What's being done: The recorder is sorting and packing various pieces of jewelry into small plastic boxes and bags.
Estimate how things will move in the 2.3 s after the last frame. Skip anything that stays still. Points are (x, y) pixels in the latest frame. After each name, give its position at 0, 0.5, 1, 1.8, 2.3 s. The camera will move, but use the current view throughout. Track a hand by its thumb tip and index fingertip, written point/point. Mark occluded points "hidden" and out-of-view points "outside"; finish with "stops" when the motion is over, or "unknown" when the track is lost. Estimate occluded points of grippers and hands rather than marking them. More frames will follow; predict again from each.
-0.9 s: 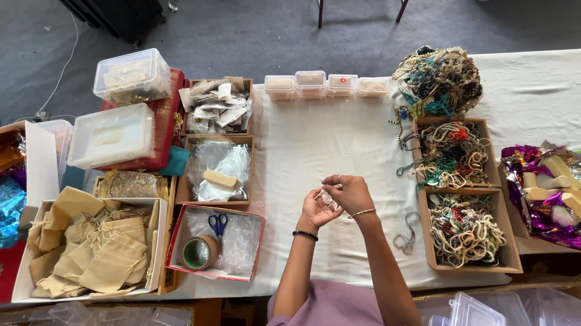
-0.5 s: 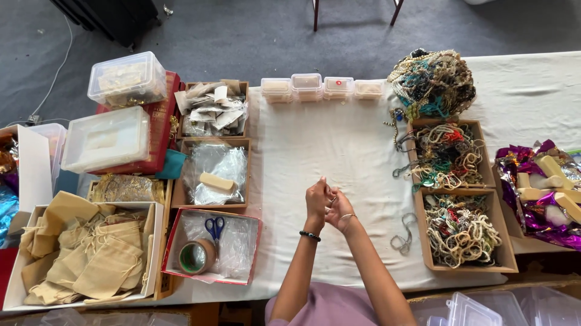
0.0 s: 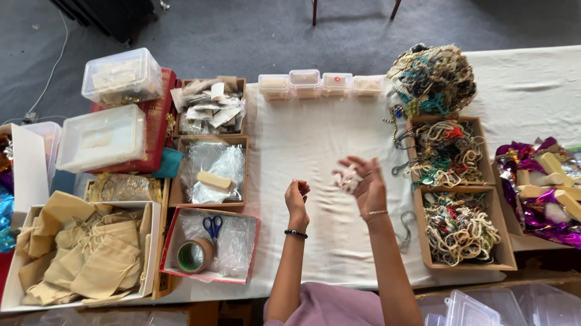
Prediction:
small bunch of jewelry on white tags: (348, 178) (346, 178) (345, 175) (339, 205) (337, 196)
left hand: (295, 180)/(305, 185) (296, 218)/(304, 222) (241, 239)/(237, 237) (225, 233)/(220, 226) (237, 237)/(223, 228)
right hand: (371, 162)/(348, 160) (349, 164)/(340, 165) (347, 165)/(337, 169) (345, 190)/(333, 191) (342, 181)/(331, 179)

